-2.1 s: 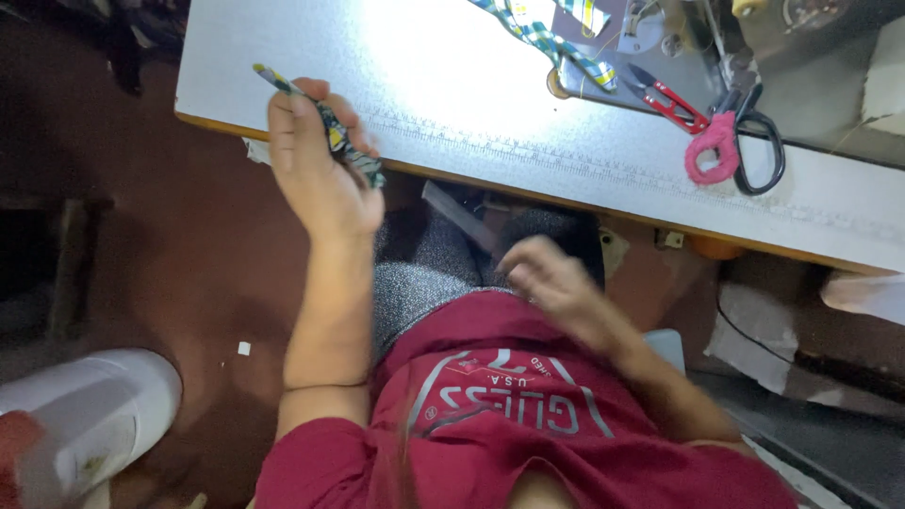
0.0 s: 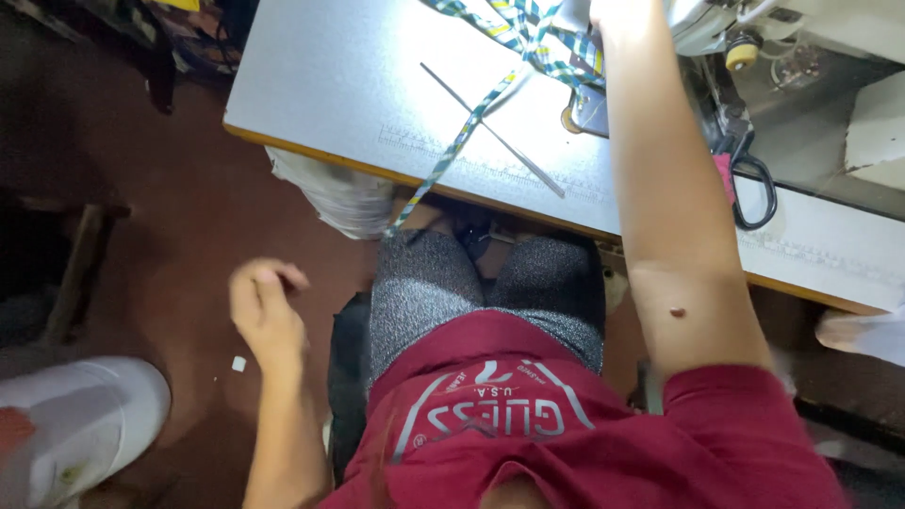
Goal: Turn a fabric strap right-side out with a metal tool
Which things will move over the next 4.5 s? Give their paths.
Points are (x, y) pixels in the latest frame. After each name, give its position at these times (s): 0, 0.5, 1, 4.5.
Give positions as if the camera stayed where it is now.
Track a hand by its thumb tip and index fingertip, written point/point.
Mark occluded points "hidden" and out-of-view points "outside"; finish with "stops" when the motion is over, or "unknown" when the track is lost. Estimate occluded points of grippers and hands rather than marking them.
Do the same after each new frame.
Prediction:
narrow green plaid fabric strap: hidden (537, 102) (428, 101) (506, 104)
left hand: (279, 261)/(296, 268) (500, 171)/(512, 175) (273, 161)/(270, 167) (387, 43)/(380, 32)

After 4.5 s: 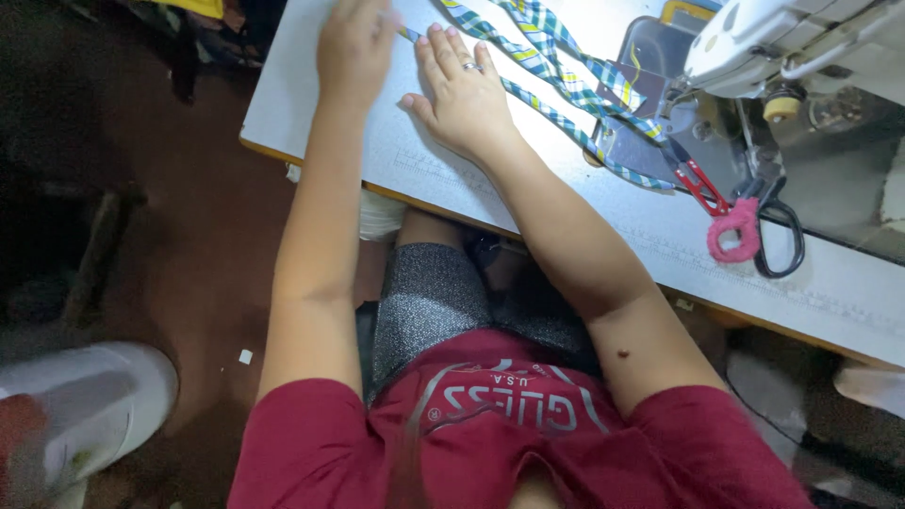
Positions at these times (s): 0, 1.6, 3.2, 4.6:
thin metal turning rod: hidden (531, 184) (656, 143) (648, 128)
narrow green plaid fabric strap: (526, 96) (498, 63) stops
inside-out green plaid fabric strap: (516, 51) (516, 51) hidden (425, 92)
left hand: (410, 31)/(403, 19) (505, 15)/outside unknown
right hand: (402, 96)/(421, 37) (576, 224)/(561, 208) (623, 153)/(611, 147) (626, 147)/(610, 146)

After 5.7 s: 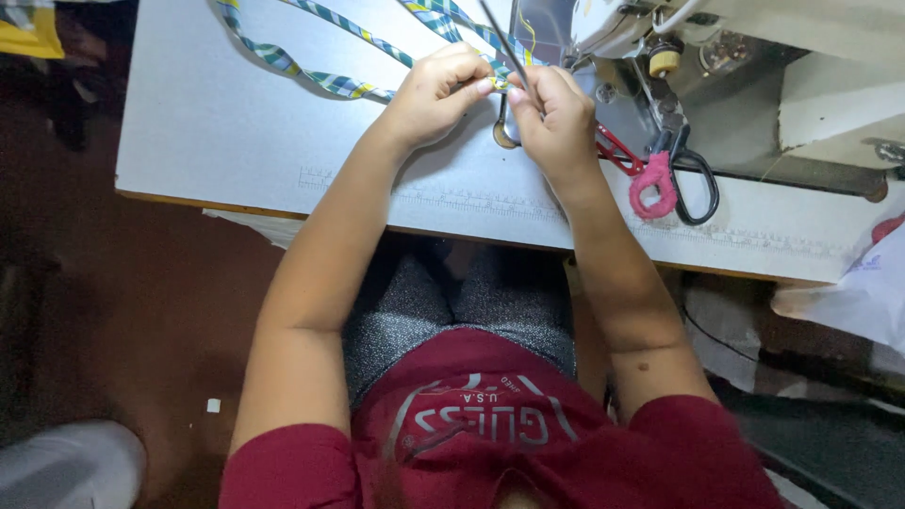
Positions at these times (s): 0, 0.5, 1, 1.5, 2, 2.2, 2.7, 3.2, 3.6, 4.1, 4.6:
thin metal turning rod: (512, 59) (493, 69) (498, 82) (511, 71) (504, 73) (509, 74) (522, 72) (503, 71) (523, 72) stops
left hand: (491, 82)/(481, 93) (492, 90)/(470, 101) (491, 99)/(473, 109) (493, 100)/(481, 110) (490, 101)/(485, 106) (489, 102)/(486, 105) (486, 97)/(485, 98) (489, 101)/(487, 104) (486, 98)/(495, 98) (485, 96)/(475, 113) (486, 92)/(487, 105)
right hand: (518, 91)/(514, 87) (514, 98)/(519, 110) (514, 102)/(510, 96) (521, 99)/(523, 88) (509, 105)/(513, 76) (513, 107)/(517, 76) (514, 101)/(521, 55) (505, 100)/(515, 64) (514, 103)/(523, 60) (506, 99)/(517, 53) (512, 96)/(513, 75)

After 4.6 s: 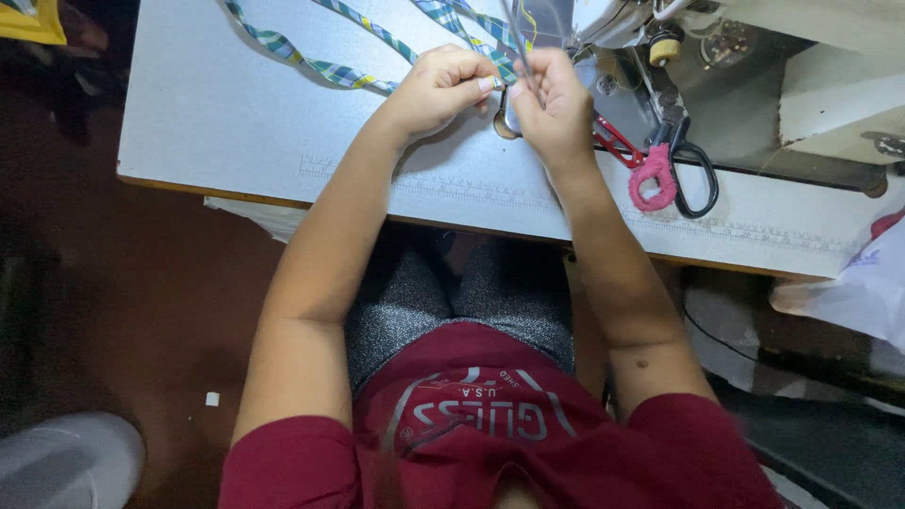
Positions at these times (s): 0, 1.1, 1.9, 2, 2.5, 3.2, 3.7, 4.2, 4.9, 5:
thin metal turning rod: (523, 62) (521, 53) (508, 56) (515, 56) (525, 59) (446, 84) (431, 27) outside (428, 32) (426, 32)
inside-out green plaid fabric strap: (303, 59) (301, 56) (302, 57) (300, 58) (295, 59) (323, 76) (284, 39) outside outside outside
left hand: (491, 84)/(491, 97) (486, 73)/(488, 74) (486, 80)/(486, 57) (485, 78)/(486, 59) (466, 60)/(472, 42) (340, 93)/(326, 82) (396, 79)/(380, 43) outside outside outside
right hand: (517, 89)/(518, 67) (509, 86)/(500, 74) (508, 92)/(499, 85) (514, 88)/(500, 71) (516, 85)/(519, 90) (481, 101)/(469, 80) (427, 87)/(419, 45) (466, 41)/(457, 7) (477, 82)/(453, 48) (474, 80)/(451, 47)

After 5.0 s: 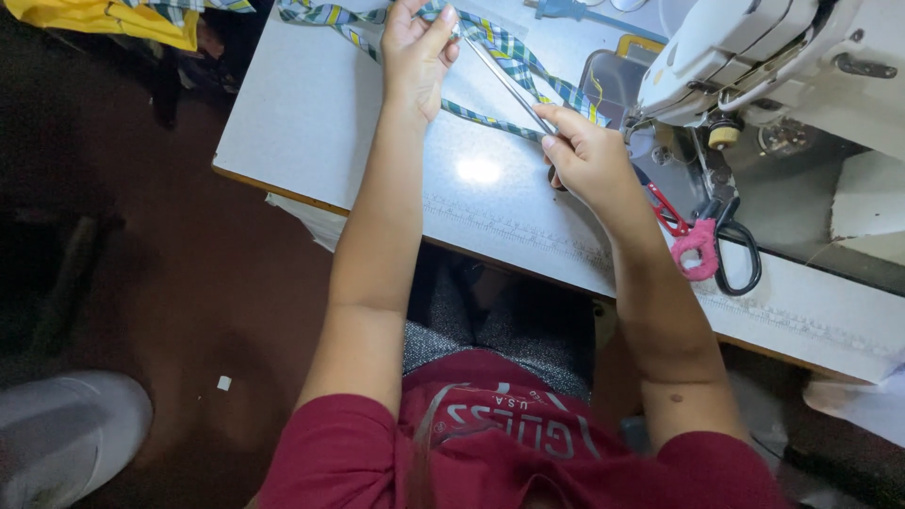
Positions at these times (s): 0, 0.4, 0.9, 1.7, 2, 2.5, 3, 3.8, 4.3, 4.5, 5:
inside-out green plaid fabric strap: (361, 16) (360, 17) (361, 21) (456, 28) (457, 31) (450, 30) (449, 33) (461, 39) stops
left hand: (450, 9)/outside (459, 11)/outside (461, 14)/outside (475, 22)/(470, 6) (465, 28)/outside (451, 25)/(435, 1) (455, 27)/(440, 8) (460, 27)/(446, 9) (461, 31)/(446, 8) (463, 30)/(448, 9) (472, 35)/(465, 16)

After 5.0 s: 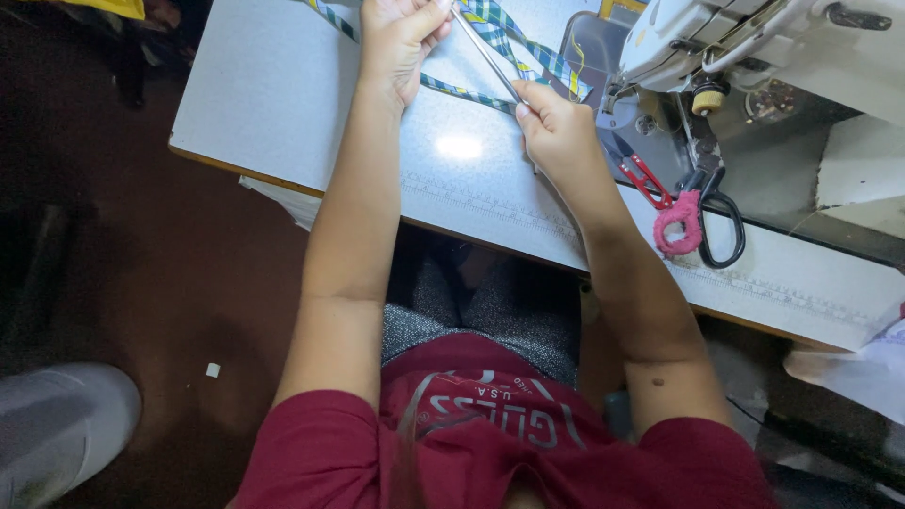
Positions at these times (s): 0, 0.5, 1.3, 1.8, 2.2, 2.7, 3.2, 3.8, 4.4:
thin metal turning rod: (499, 72) (494, 78) (487, 89) (499, 256) (502, 312) (503, 309) (487, 312) (504, 322) (505, 330)
narrow green plaid fabric strap: (445, 88) (445, 88) (445, 88) (445, 88) (445, 88) (412, 36) (478, 67) (567, 108) (567, 108)
inside-out green plaid fabric strap: (443, 4) (446, 2) (439, 5) (402, 68) (445, 113) (433, 107) (416, 122) (433, 138) (457, 150)
loose green plaid fabric straps: (495, 21) (495, 21) (495, 21) (495, 21) (495, 21) (563, 57) (578, 73) (598, 96) hidden
left hand: (452, 2)/outside (455, 5)/outside outside (501, 138)/(472, 124) (513, 226)/(496, 209) (515, 240)/(510, 222) (498, 238)/(497, 234) (507, 244)/(509, 244) (508, 259)/(512, 265)
right hand: (523, 110)/(511, 86) (513, 117)/(499, 95) (503, 121)/(479, 98) (490, 276)/(479, 258) (497, 335)/(487, 323) (435, 83)/(424, 64) unknown

